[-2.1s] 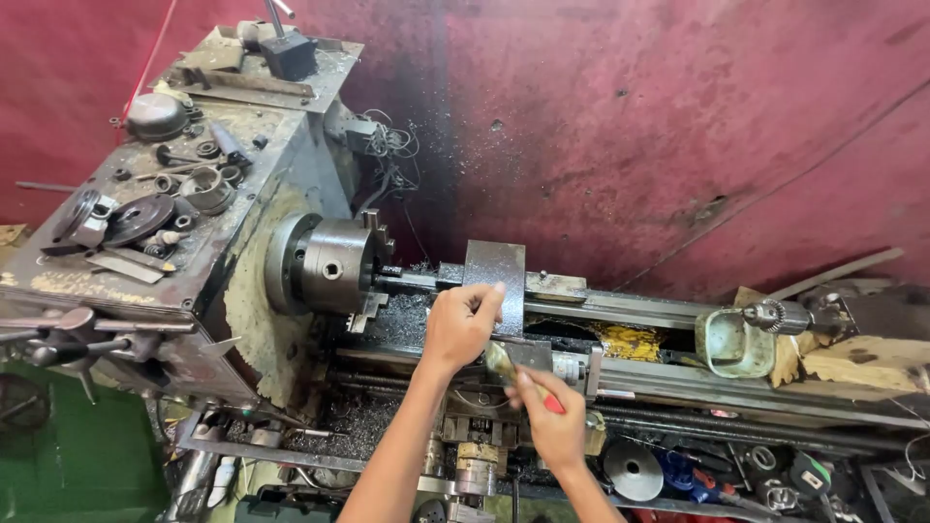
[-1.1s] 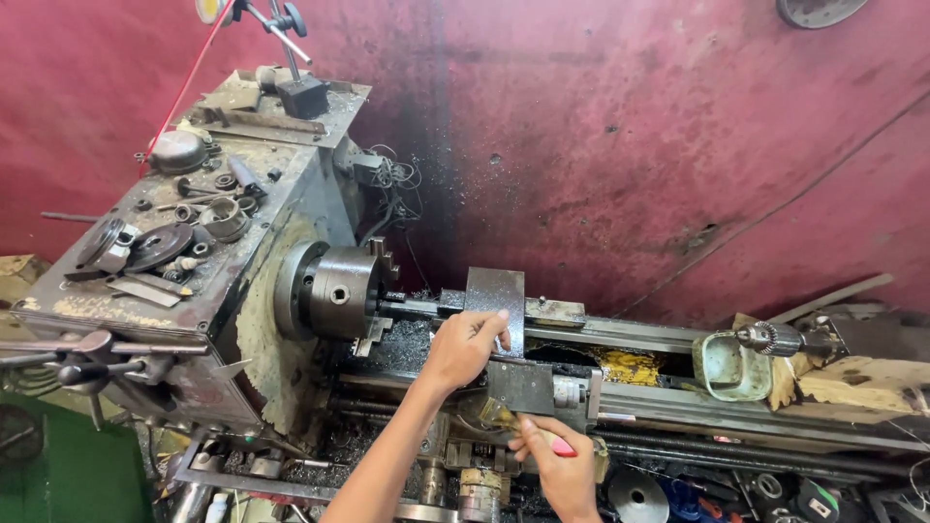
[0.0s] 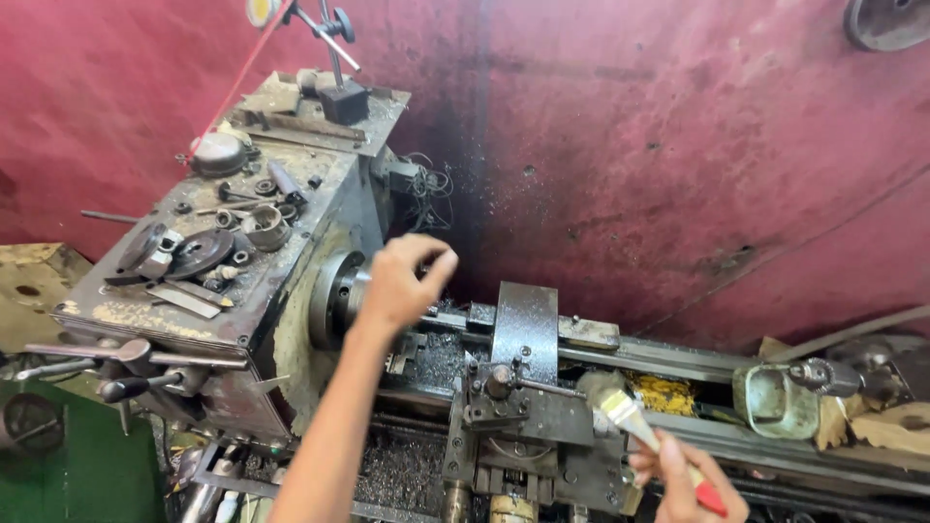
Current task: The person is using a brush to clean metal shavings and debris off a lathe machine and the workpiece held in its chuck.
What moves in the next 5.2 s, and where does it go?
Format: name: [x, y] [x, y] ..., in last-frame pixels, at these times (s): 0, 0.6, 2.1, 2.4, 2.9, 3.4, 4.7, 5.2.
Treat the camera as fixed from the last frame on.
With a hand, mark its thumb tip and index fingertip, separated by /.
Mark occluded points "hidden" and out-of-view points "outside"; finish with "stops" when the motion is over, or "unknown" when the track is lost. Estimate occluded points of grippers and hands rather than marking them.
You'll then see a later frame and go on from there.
paintbrush with red-tipped wooden handle: [650, 437] [503, 350] [514, 333] [524, 338] [577, 367] [563, 364] [582, 405] [582, 433]
left hand: [451, 257]/[452, 248] [434, 247]/[419, 250] [432, 246]/[418, 256] stops
right hand: [670, 437]/[656, 431] [496, 343]/[502, 357] [511, 330]/[512, 335] [525, 337]/[525, 346] [573, 369]/[566, 375] [557, 369]/[547, 366] [586, 400]/[572, 404] [590, 433]/[570, 435]

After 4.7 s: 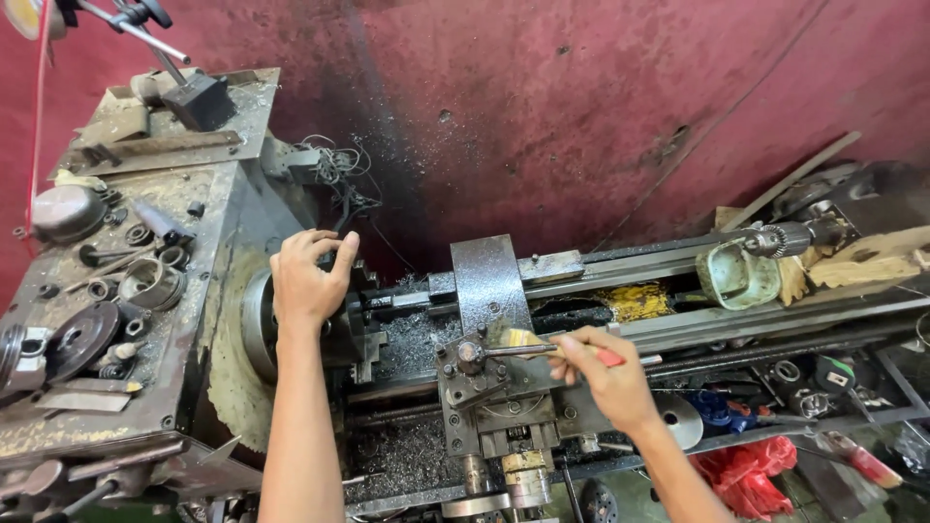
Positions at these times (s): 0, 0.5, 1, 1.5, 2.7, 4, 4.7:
paintbrush with red-tipped wooden handle: [559, 349] [567, 379] [502, 426] [471, 447] [490, 457] [507, 446] [527, 424]
right hand: [562, 343]/[551, 351] [574, 377]/[555, 385] [500, 431]/[494, 436] [468, 473]/[464, 450] [481, 476]/[476, 462] [498, 450]/[492, 435] [535, 421]/[517, 417]

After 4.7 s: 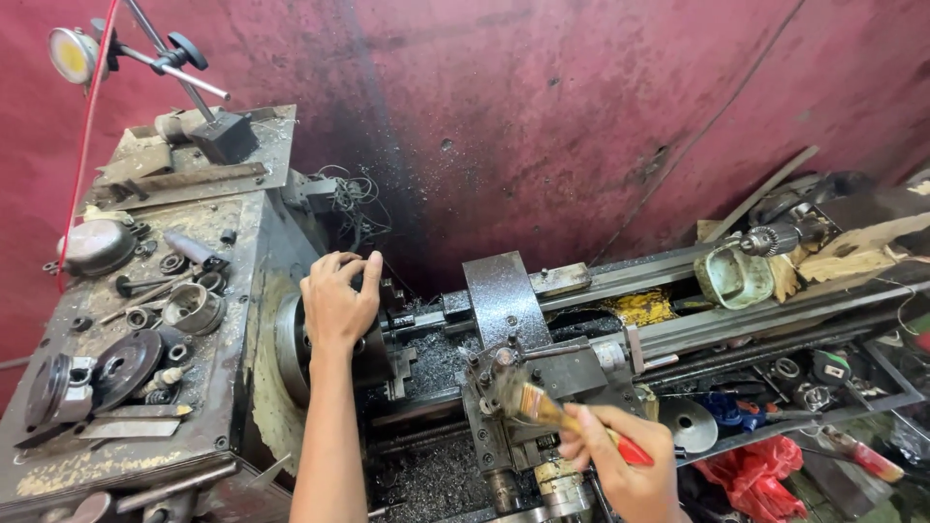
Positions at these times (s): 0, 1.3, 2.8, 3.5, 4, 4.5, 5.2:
paintbrush with red-tipped wooden handle: [573, 423] [580, 445] [596, 365] [590, 375] [587, 374] [585, 375] [588, 364]
right hand: [581, 418]/[560, 418] [581, 461]/[573, 440] [609, 363]/[591, 356] [601, 368]/[585, 371] [587, 378]/[576, 361] [578, 383]/[574, 365] [585, 373]/[582, 356]

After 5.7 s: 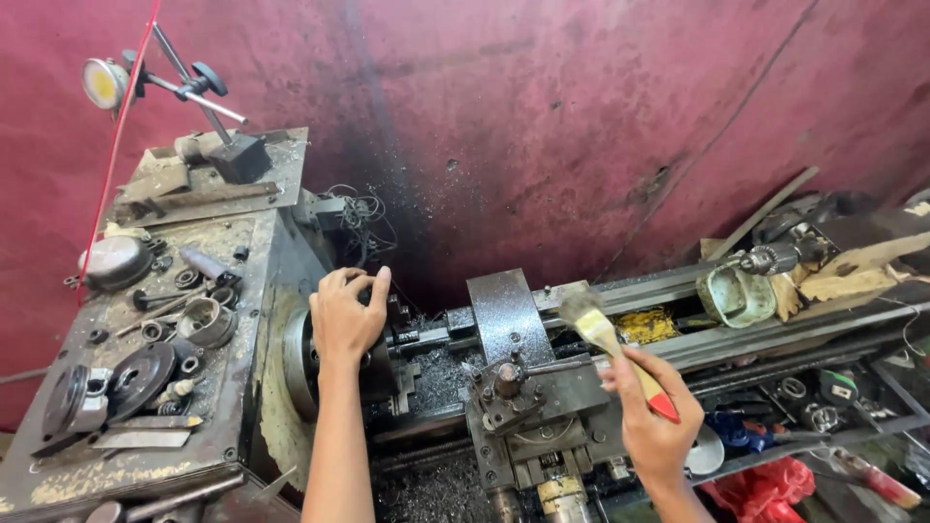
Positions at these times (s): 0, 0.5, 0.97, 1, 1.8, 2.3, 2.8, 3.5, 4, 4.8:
paintbrush with red-tipped wooden handle: [620, 357] [492, 364] [484, 339] [484, 337] [493, 327] [495, 327] [479, 369] [491, 347] [430, 405] [487, 365]
right hand: [618, 370]/[623, 349] [477, 351]/[501, 367] [465, 327]/[497, 350] [468, 325]/[498, 346] [478, 312]/[496, 329] [488, 320]/[501, 332] [452, 357]/[480, 385] [456, 336]/[496, 366] [408, 392]/[447, 404] [470, 367]/[481, 382]

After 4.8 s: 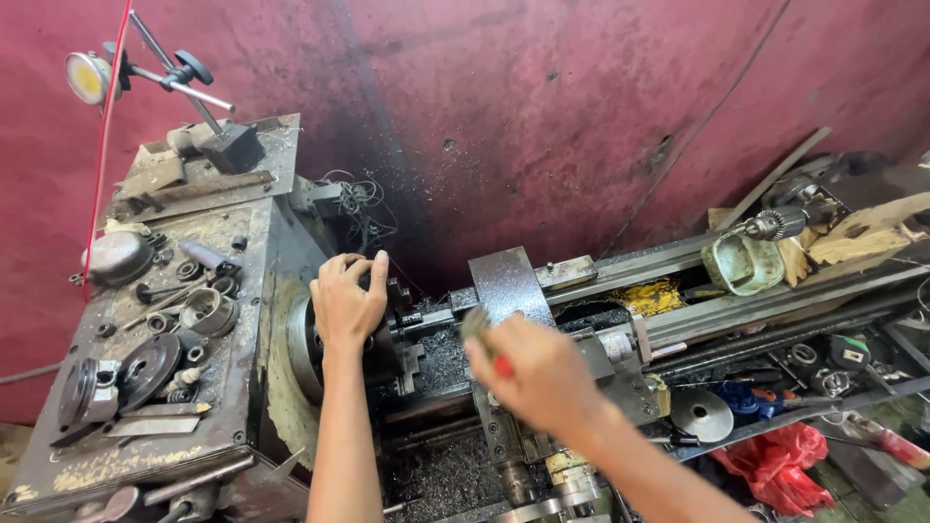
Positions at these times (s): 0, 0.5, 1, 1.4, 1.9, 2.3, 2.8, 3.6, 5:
paintbrush with red-tipped wooden handle: [488, 344] [487, 310] [492, 302] [491, 306] [499, 307] [486, 344] [477, 370] [450, 372] [516, 315]
right hand: [472, 346]/[484, 361] [479, 302]/[495, 318] [486, 295]/[501, 313] [482, 295]/[499, 316] [494, 300]/[511, 319] [469, 335]/[488, 359] [434, 370]/[485, 387] [427, 362]/[458, 385] [509, 277]/[527, 317]

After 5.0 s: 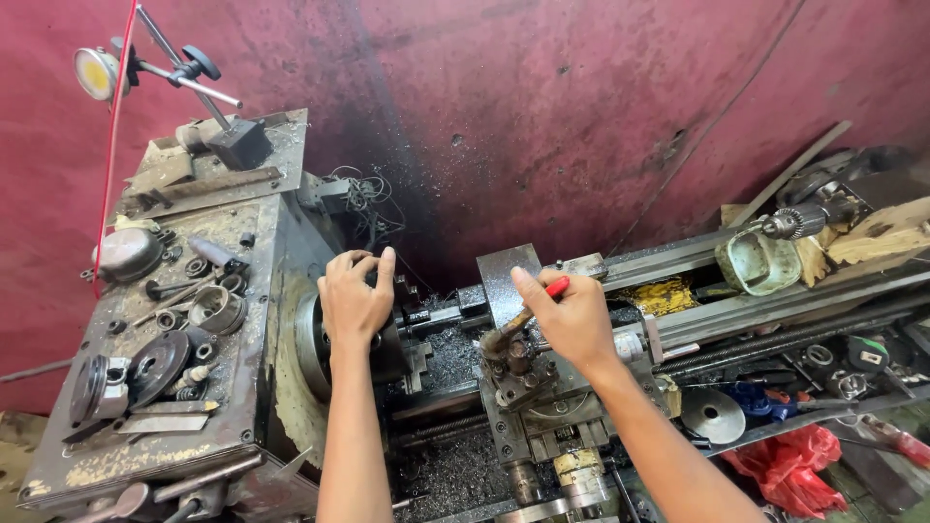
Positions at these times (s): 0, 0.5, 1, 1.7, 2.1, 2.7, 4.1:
paintbrush with red-tipped wooden handle: [525, 315] [557, 312] [566, 312] [593, 306] [600, 319] [601, 335] [613, 363]
right hand: [517, 276]/[536, 317] [540, 284]/[593, 328] [559, 277]/[580, 333] [591, 273]/[607, 320] [605, 290]/[603, 310] [615, 309]/[607, 325] [624, 350]/[616, 363]

